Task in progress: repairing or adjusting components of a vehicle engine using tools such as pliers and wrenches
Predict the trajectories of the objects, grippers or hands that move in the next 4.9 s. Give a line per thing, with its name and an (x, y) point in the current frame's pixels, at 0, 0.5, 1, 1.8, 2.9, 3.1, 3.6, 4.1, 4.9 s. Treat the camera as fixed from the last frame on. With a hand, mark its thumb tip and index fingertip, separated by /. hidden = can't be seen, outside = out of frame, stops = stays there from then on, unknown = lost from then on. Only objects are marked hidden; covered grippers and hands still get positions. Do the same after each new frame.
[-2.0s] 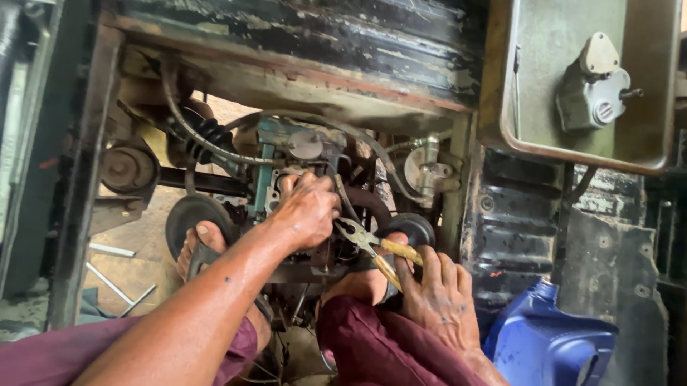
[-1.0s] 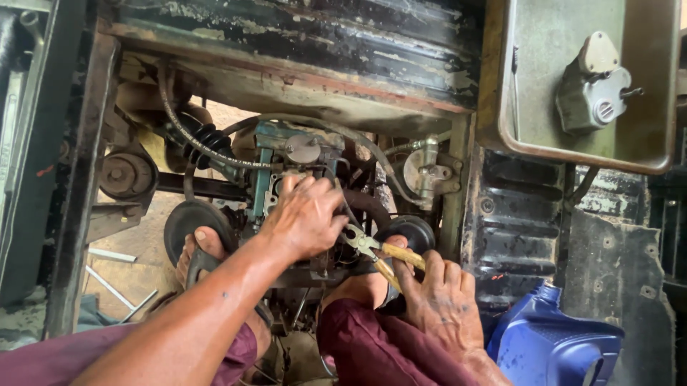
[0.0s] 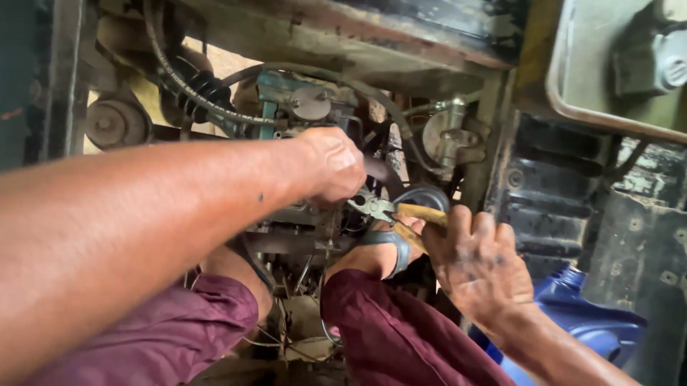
yellow-handled pliers: (401, 220) (408, 229) (402, 218) (414, 216) (415, 219) (422, 215) (460, 186) (504, 148) (546, 176)
left hand: (327, 189)/(327, 185) (336, 190)/(332, 187) (333, 189)/(347, 187) (321, 183)/(335, 184) (335, 177)/(353, 173) (329, 177)/(331, 172) (326, 181)/(320, 176) (313, 189)/(322, 167) (278, 185)/(278, 175)
right hand: (445, 251)/(431, 227) (444, 266)/(437, 244) (448, 245)/(446, 228) (444, 235)/(447, 213) (456, 245)/(443, 229) (448, 245)/(447, 236) (504, 246)/(503, 202) (568, 221)/(589, 192) outside

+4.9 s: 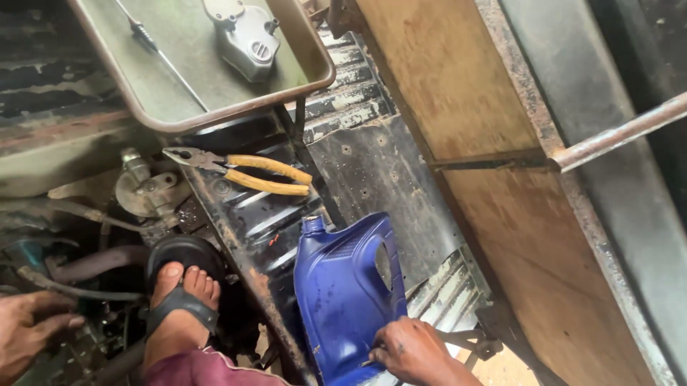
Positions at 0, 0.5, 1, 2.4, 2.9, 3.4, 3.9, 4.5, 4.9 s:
left hand: (86, 319)/(89, 309) (80, 323)/(79, 293) outside unknown

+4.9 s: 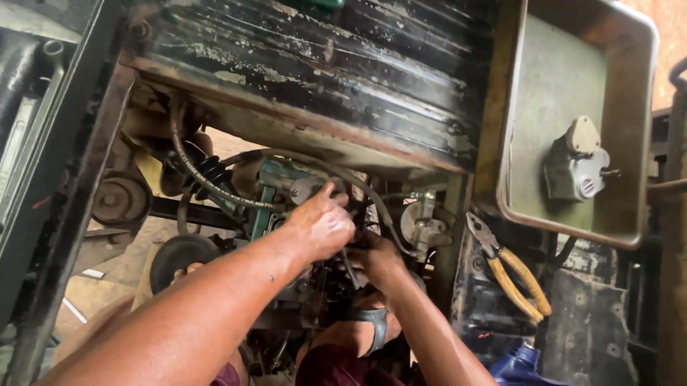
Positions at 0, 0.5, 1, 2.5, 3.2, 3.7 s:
yellow-handled pliers: (506, 266) (498, 258) (409, 328) (366, 309) (369, 325) (368, 331)
right hand: (351, 257)/(346, 246) (496, 290)/(515, 244) (418, 353)/(419, 336) (369, 329)/(373, 323) (367, 344)/(371, 335) (359, 357)/(360, 346)

